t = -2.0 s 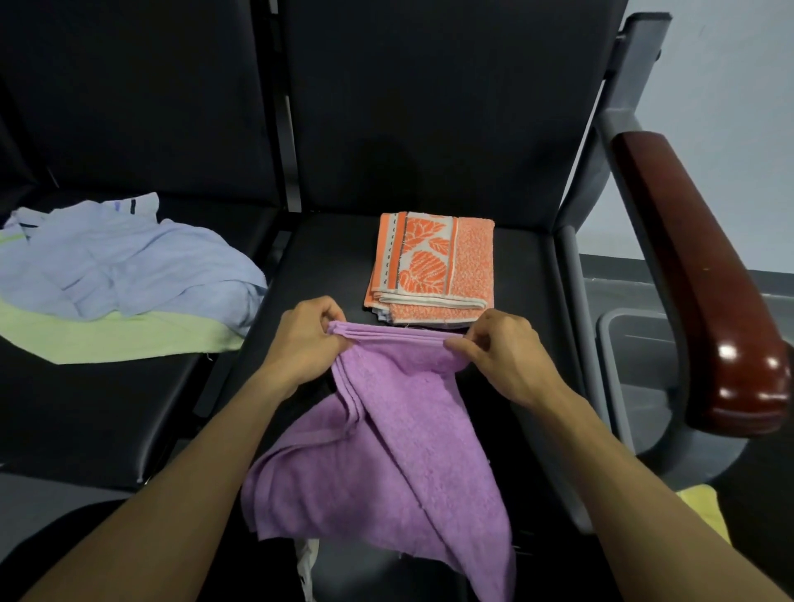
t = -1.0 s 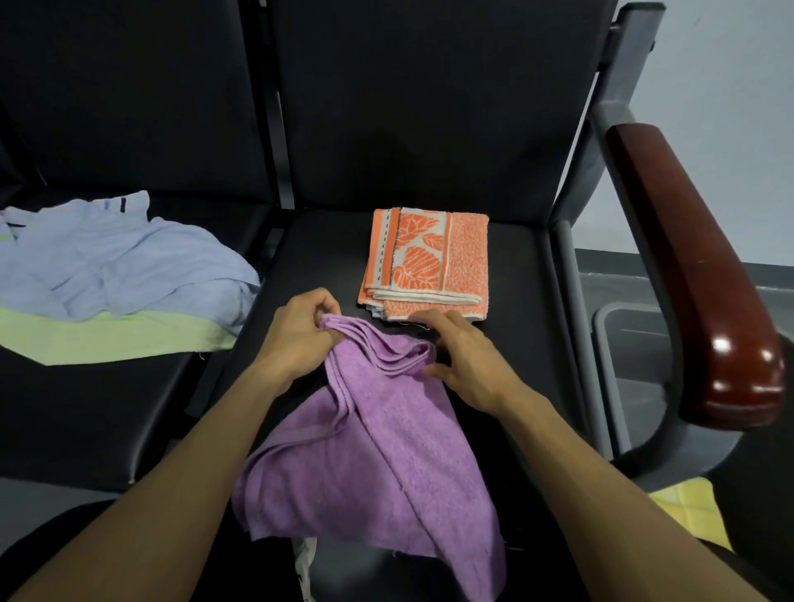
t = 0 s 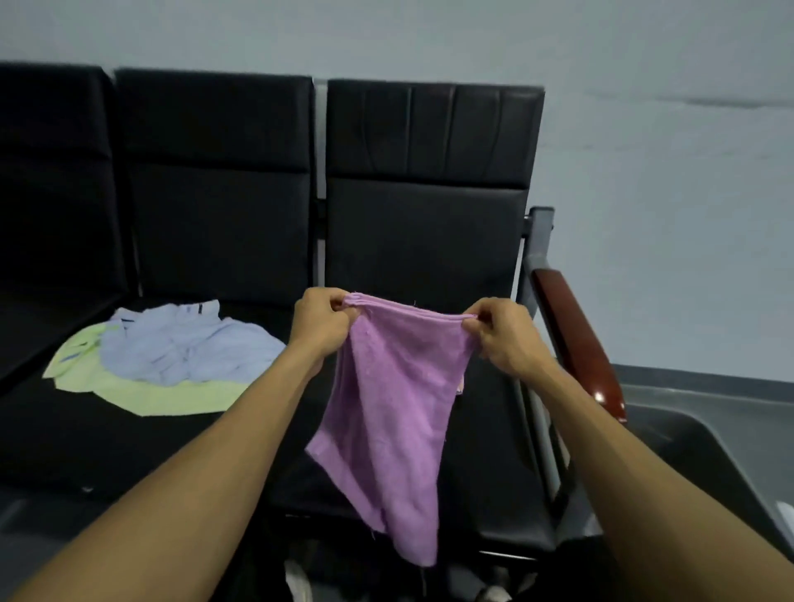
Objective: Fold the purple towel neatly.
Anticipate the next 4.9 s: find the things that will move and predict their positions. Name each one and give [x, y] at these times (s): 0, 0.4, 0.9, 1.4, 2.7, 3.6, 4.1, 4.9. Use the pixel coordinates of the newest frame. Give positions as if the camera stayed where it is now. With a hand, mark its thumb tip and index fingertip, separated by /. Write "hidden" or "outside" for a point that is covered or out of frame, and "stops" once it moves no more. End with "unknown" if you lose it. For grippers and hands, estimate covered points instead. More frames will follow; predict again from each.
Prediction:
purple towel: [397, 410] [410, 352] [417, 485] [410, 481] [401, 475] [407, 439] [414, 433] [415, 435]
left hand: [353, 309]/[366, 303] [347, 278]/[356, 275] [359, 286]/[368, 301] [372, 374]/[377, 382] [373, 395]/[389, 375] [381, 407]/[387, 386] [377, 436]/[389, 404] [408, 429]/[400, 396]
right hand: [468, 317]/[464, 324] [497, 275]/[492, 286] [525, 284]/[514, 291] [465, 375]/[462, 382] [440, 429]/[440, 406] [457, 421]/[447, 396] [449, 442]/[442, 404] [412, 431]/[425, 404]

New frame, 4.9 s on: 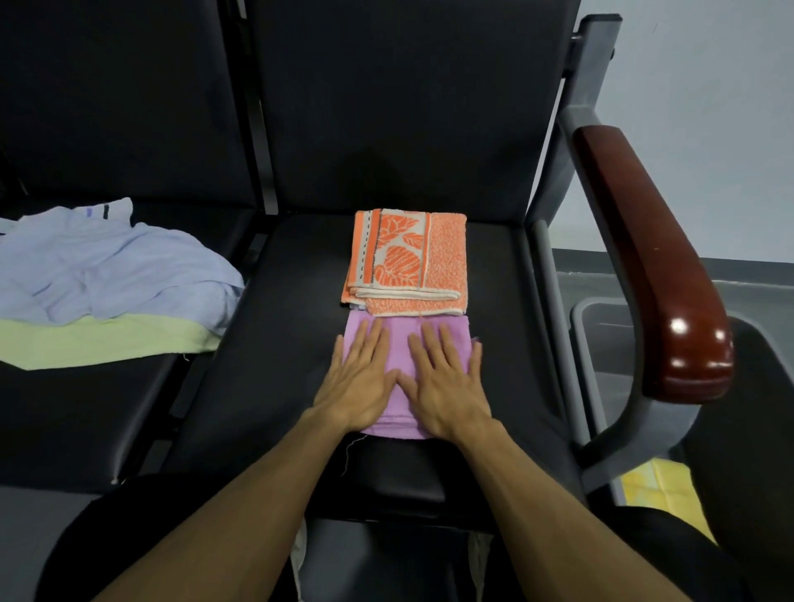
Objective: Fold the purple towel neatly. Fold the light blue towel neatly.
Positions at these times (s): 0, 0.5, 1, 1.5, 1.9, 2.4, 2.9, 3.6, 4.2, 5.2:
purple towel: [404, 372] [402, 374] [403, 363] [405, 256] [407, 260] [407, 251] stops
light blue striped towel: [112, 269] [112, 269] [112, 269] [112, 269] [112, 269] [112, 269] [121, 267] [90, 262] [185, 282] [259, 305]
left hand: [394, 365]/[383, 322] [370, 334]/[348, 310] [364, 325]/[357, 307] [385, 227]/[382, 209] [397, 252]/[385, 215] [185, 330]/[180, 305] [150, 348]/[157, 319] [80, 257]/[158, 267] [270, 275]/[291, 267] [395, 313]/[383, 318]
right hand: [399, 370]/[416, 331] [445, 342]/[464, 310] [453, 327]/[447, 315] [423, 227]/[433, 209] [424, 240]/[435, 212] [201, 319]/[189, 290] [178, 343]/[174, 317] [158, 276]/[132, 264] [299, 249]/[285, 255] [437, 289]/[440, 315]

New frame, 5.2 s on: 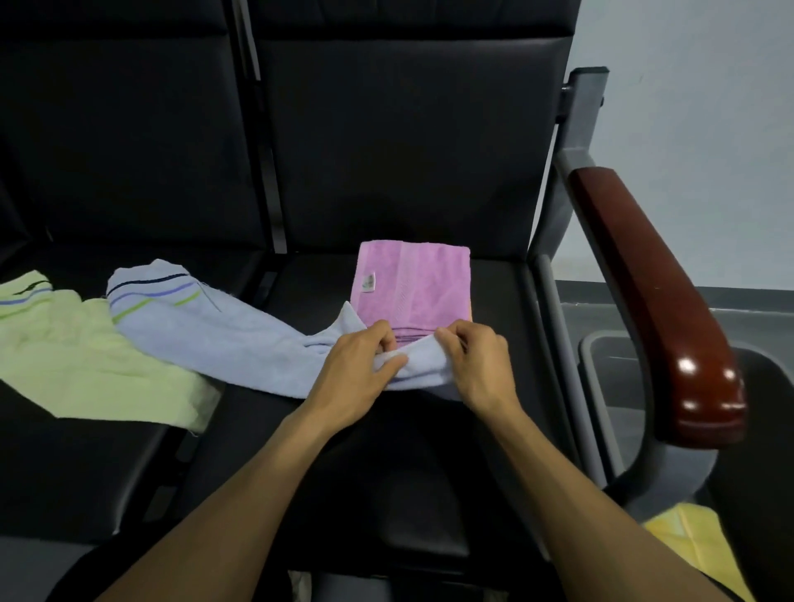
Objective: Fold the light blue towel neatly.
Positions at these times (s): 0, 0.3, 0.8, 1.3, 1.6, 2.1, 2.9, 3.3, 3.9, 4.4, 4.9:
light blue striped towel: [267, 345] [258, 346] [256, 347] [275, 349] [290, 349] [293, 357] [310, 373] [309, 374] [403, 383] [391, 382] [389, 385]
left hand: [400, 354]/[389, 359] [376, 361]/[384, 365] [372, 356]/[372, 368] [390, 357]/[389, 362] [370, 341]/[371, 342] [369, 357]/[369, 355] [387, 359]/[392, 360] [387, 360]/[388, 362] [381, 343]/[367, 354] [383, 332]/[385, 345] [392, 323]/[402, 342]
right hand: [442, 329]/[445, 355] [414, 357]/[414, 354] [413, 328]/[417, 324] [383, 373]/[387, 353] [433, 328]/[443, 329] [403, 360]/[408, 347] [392, 382]/[395, 371] [409, 368]/[412, 368] [448, 335]/[453, 334] [410, 353]/[398, 338] [400, 335]/[416, 357]

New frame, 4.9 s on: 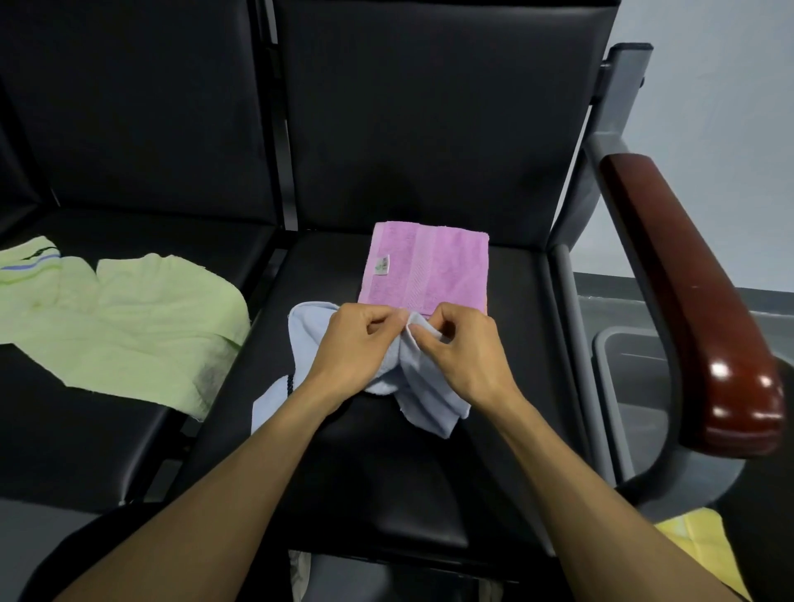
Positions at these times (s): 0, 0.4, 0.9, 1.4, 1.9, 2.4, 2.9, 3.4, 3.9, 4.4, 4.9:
light blue striped towel: [397, 370] [393, 368] [367, 398] [366, 408] [367, 409] [376, 379] [400, 345] [414, 492] [398, 525] [407, 464] [406, 488]
left hand: [407, 308]/[416, 329] [388, 320]/[398, 330] [259, 347]/[280, 343] [245, 359]/[254, 364] [243, 361]/[252, 372] [216, 296]/[232, 301] [16, 70]/[81, 130] outside [211, 300]/[236, 322] [305, 316]/[309, 342] [375, 332]/[370, 340]
right hand: [414, 321]/[430, 344] [430, 364]/[441, 366] [493, 417]/[507, 412] [510, 423]/[508, 417] [529, 402]/[533, 401] [571, 335]/[567, 327] outside unknown

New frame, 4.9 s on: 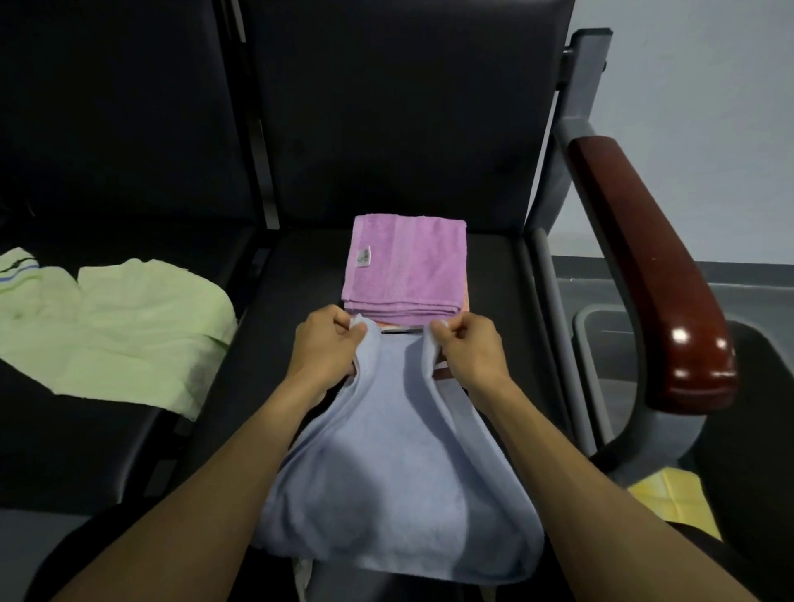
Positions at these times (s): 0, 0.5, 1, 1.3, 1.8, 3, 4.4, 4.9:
light blue striped towel: [397, 469] [398, 477] [399, 477] [400, 482] [405, 492] [374, 447] [403, 359] [422, 506]
left hand: [359, 322]/[355, 330] [387, 343]/[380, 347] [405, 369]/[381, 358] [402, 387]/[388, 378] [414, 434]/[402, 412] [333, 332]/[331, 327] [95, 3]/[136, 69] [263, 204]/[288, 234]
right hand: [437, 321]/[440, 339] [397, 340]/[396, 351] [402, 359]/[392, 373] [433, 366]/[410, 339] [416, 376]/[404, 344] [428, 336]/[433, 322] outside/[697, 12] [579, 178]/[572, 212]

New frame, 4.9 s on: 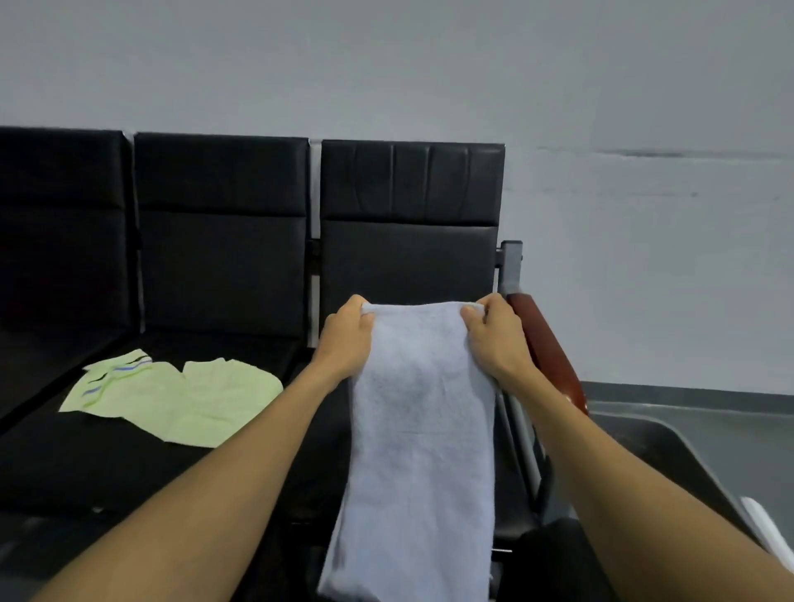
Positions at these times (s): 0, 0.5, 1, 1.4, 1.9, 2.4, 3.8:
light blue striped towel: [419, 447] [402, 467] [401, 462] [400, 480] [404, 466] [402, 456] [402, 466]
left hand: [361, 310]/[367, 322] [365, 385]/[368, 395] [374, 385]/[377, 396] [368, 443]/[385, 417] [379, 425]/[380, 412] [371, 446]/[378, 422] [390, 438]/[380, 425]
right hand: [471, 304]/[472, 316] [438, 385]/[443, 395] [433, 397]/[433, 397] [423, 444]/[428, 421] [433, 436]/[423, 418] [438, 448]/[429, 422] [426, 441]/[431, 431]

